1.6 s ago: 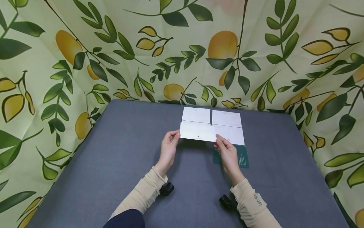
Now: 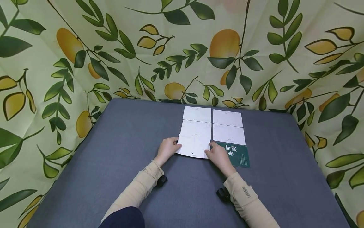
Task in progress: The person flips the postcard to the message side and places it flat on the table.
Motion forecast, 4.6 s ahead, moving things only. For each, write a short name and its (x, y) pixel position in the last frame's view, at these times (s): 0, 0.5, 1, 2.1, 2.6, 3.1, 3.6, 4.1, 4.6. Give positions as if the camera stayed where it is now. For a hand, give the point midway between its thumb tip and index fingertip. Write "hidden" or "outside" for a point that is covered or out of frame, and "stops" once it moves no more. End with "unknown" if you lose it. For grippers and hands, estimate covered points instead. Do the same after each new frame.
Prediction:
green postcard with white back: (231, 155) (231, 155) (231, 155) (231, 155) (231, 153) (231, 153) (233, 152) (227, 141) (227, 138)
left hand: (181, 142) (181, 146) (181, 146) (207, 146) (216, 141) (214, 141) (213, 139) (211, 134) (208, 132)
right hand: (210, 148) (210, 150) (210, 150) (232, 143) (247, 148) (250, 148) (254, 147) (250, 141) (248, 140)

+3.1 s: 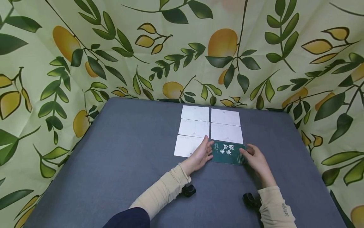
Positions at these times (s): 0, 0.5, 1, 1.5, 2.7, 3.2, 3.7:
green postcard with white back: (229, 152) (231, 151) (225, 140) (225, 137) (230, 136) (230, 147) (228, 151)
left hand: (212, 139) (211, 138) (209, 132) (206, 131) (214, 136) (216, 144) (215, 150)
right hand: (248, 147) (252, 146) (248, 139) (246, 138) (251, 141) (249, 148) (246, 154)

